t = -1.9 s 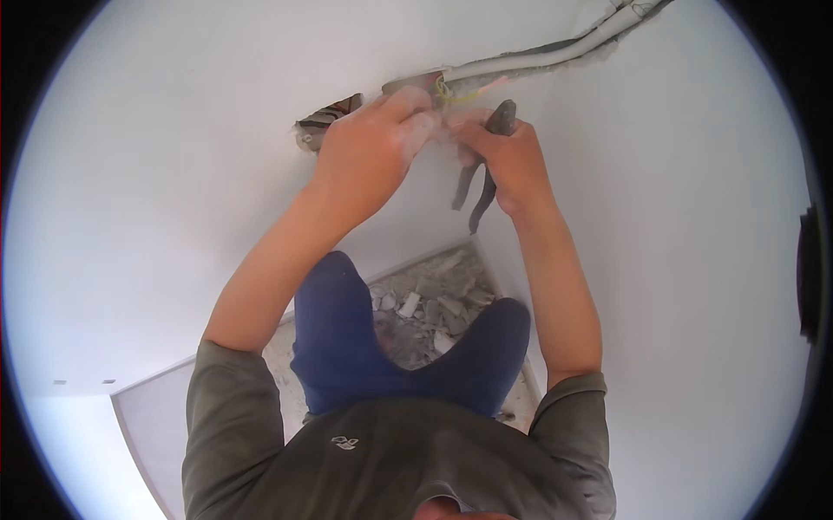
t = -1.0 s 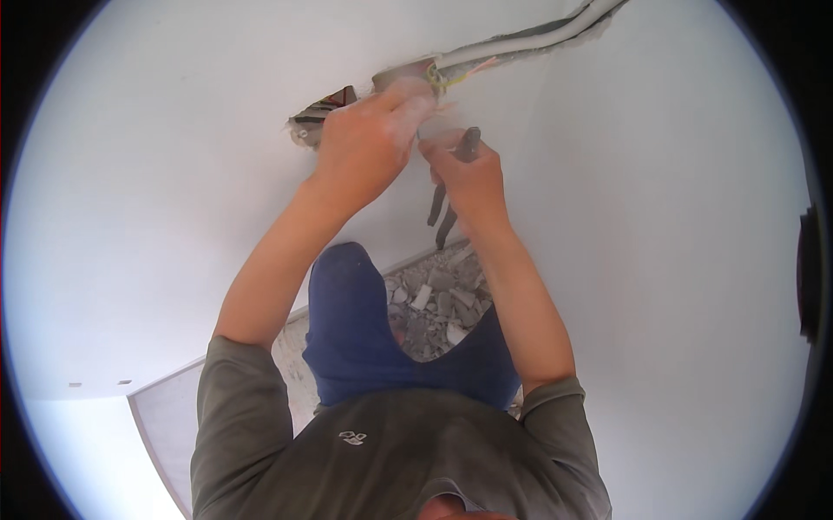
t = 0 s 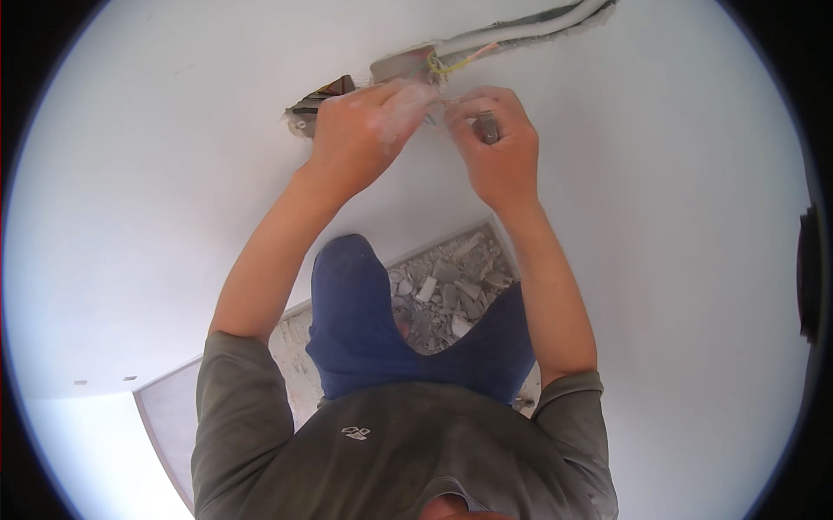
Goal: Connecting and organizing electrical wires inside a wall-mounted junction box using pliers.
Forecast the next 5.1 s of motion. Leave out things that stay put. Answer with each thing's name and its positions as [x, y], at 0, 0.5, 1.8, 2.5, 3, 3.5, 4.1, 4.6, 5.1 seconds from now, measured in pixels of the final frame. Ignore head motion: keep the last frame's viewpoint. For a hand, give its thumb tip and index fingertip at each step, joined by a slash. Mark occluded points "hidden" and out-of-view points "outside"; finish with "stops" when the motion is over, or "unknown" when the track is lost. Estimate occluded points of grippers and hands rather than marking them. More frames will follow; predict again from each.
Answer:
black and red pliers: [489, 133] [503, 142] [498, 140] [503, 146] [477, 133] [510, 136] [492, 157] [507, 254] [520, 193]
right hand: [454, 113]/[456, 112] [477, 118]/[471, 87] [458, 110]/[464, 93] [459, 137]/[458, 129] [447, 120]/[455, 112] [460, 114]/[471, 98] [448, 120]/[452, 127] [523, 212]/[497, 211] [516, 246]/[509, 235]

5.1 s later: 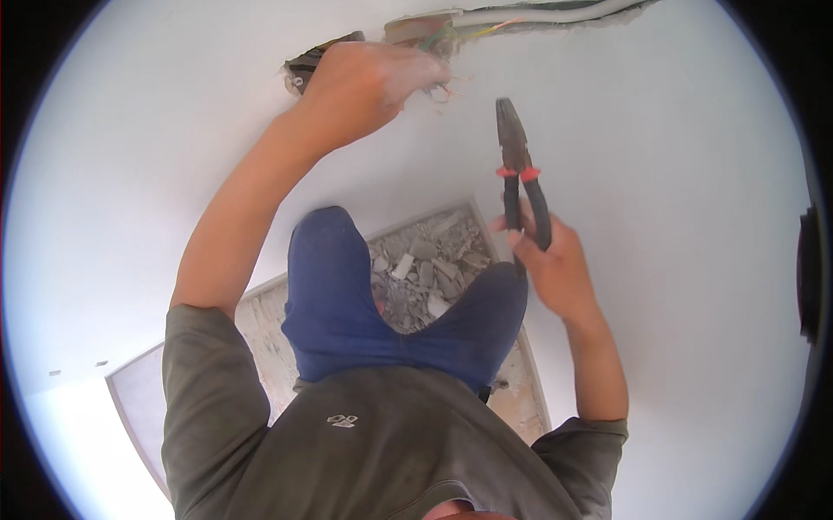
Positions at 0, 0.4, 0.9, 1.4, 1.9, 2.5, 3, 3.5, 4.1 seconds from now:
black and red pliers: [519, 173] [533, 153] [544, 137] [532, 157] [565, 148] [546, 129] [517, 166] [512, 178] [527, 160]
bunch of stripped electrical wires: [441, 88] [450, 93] [458, 93] [456, 95] [456, 97] [453, 95] [454, 96] stops
left hand: [403, 79]/[440, 72] [405, 84]/[449, 78] [417, 84]/[453, 81] [418, 86]/[449, 79] [411, 88]/[450, 84] [413, 86]/[453, 78] [416, 87]/[450, 84] stops
right hand: [512, 228]/[504, 215] [563, 208]/[550, 179] [587, 181]/[581, 153] [557, 204]/[561, 217] [620, 186]/[614, 128] [609, 154]/[605, 97] [528, 209]/[530, 230] [511, 227]/[504, 203] [565, 204]/[577, 157]

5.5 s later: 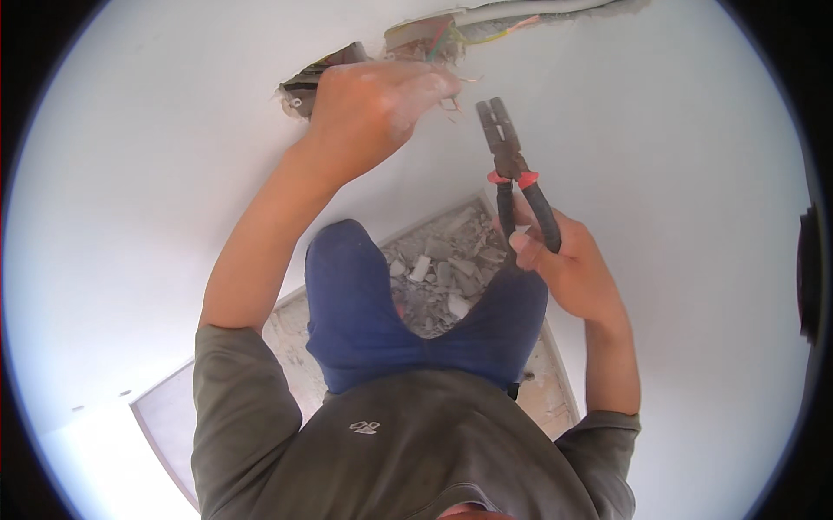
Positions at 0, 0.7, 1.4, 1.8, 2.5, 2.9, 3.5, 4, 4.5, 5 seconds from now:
black and red pliers: [513, 178] [514, 167] [482, 187] [513, 172] [496, 195] [486, 185] [469, 185] [461, 184] [465, 174] [483, 174]
bunch of stripped electrical wires: [454, 96] [449, 98] [446, 98] [452, 99] [448, 96] [447, 87] stops
left hand: [418, 87]/[448, 85] [407, 91]/[444, 87] [400, 91]/[440, 87] [409, 92]/[449, 90] [423, 85]/[448, 79] [427, 80]/[443, 67] [422, 71]/[439, 59] [412, 87]/[436, 76] [409, 80]/[439, 70] [407, 78]/[446, 68]
right hand: [516, 234]/[504, 212] [540, 210]/[546, 187] [501, 232]/[461, 202] [535, 226]/[525, 201] [511, 242]/[472, 210] [481, 233]/[485, 203] [464, 222]/[481, 182] [458, 226]/[473, 182] [461, 219]/[479, 178] [491, 232]/[512, 172]

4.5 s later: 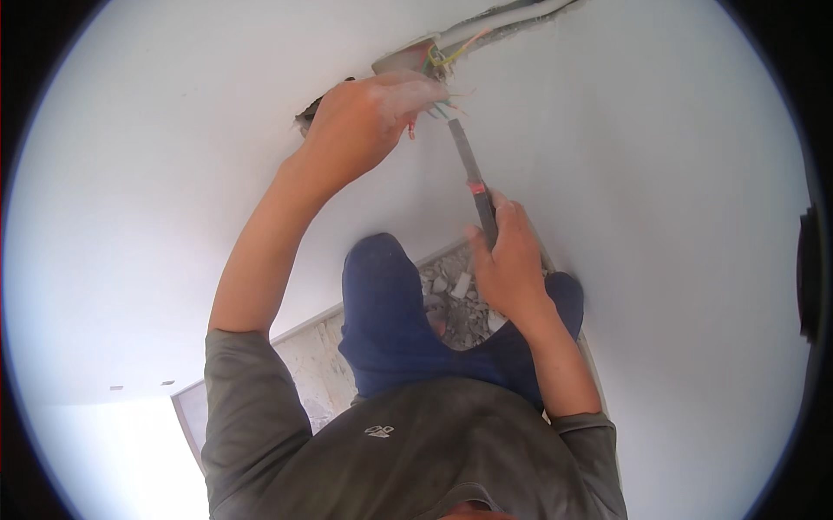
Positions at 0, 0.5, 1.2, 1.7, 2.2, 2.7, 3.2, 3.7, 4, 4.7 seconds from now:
black and red pliers: [478, 187] [493, 186] [524, 153] [529, 146] [527, 145] [497, 160] [525, 149] [522, 135] [519, 140] [474, 181]
right hand: [475, 229]/[491, 190] [505, 241]/[518, 182] [569, 206]/[554, 148] [571, 189]/[556, 141] [566, 190]/[552, 144] [510, 205]/[481, 188] [555, 187]/[558, 138] [567, 155]/[558, 107] [567, 165]/[552, 116] [493, 224]/[450, 206]

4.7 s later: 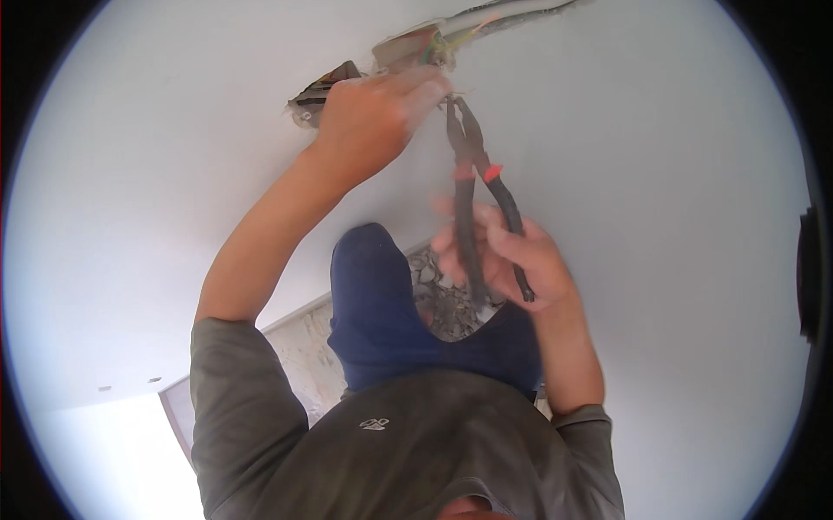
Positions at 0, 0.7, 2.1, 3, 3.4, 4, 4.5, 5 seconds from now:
black and red pliers: [478, 175] [530, 142] [498, 167] [500, 190] [521, 159] [509, 166] [497, 171] [490, 178]
left hand: [402, 97]/[440, 84] [405, 98]/[441, 85] [405, 102]/[441, 88] [408, 108]/[443, 91] [413, 102]/[443, 87] [415, 99]/[443, 88] [415, 102]/[425, 97] [409, 106]/[440, 87]
right hand: [499, 224]/[450, 201] [580, 179]/[568, 127] [511, 211]/[492, 202] [505, 234]/[493, 194] [545, 204]/[537, 166] [522, 211]/[509, 219] [516, 214]/[487, 216] [516, 210]/[467, 230]

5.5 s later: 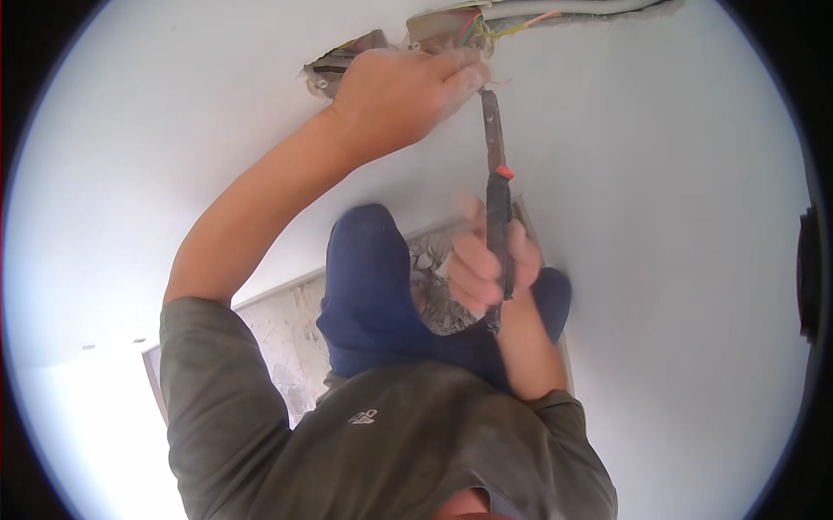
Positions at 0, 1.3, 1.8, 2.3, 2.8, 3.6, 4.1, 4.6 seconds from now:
black and red pliers: [500, 177] [550, 147] [545, 153] [516, 166] [501, 170] [511, 177] [519, 135] [502, 132]
bunch of stripped electrical wires: [487, 83] [483, 86] [481, 81] [479, 84] [485, 76] [494, 82] [495, 67] [484, 61]
left hand: [443, 83]/[474, 69] [444, 78]/[473, 67] [444, 78]/[482, 61] [434, 82]/[474, 66] [441, 79]/[479, 60] [456, 78]/[485, 68] [481, 62]/[478, 52] [450, 60]/[473, 46]
right hand: [525, 230]/[459, 197] [580, 190]/[588, 172] [560, 213]/[572, 229] [521, 229]/[498, 232] [535, 254]/[514, 226] [491, 217]/[491, 184] [502, 173]/[517, 142] [495, 176]/[461, 157]

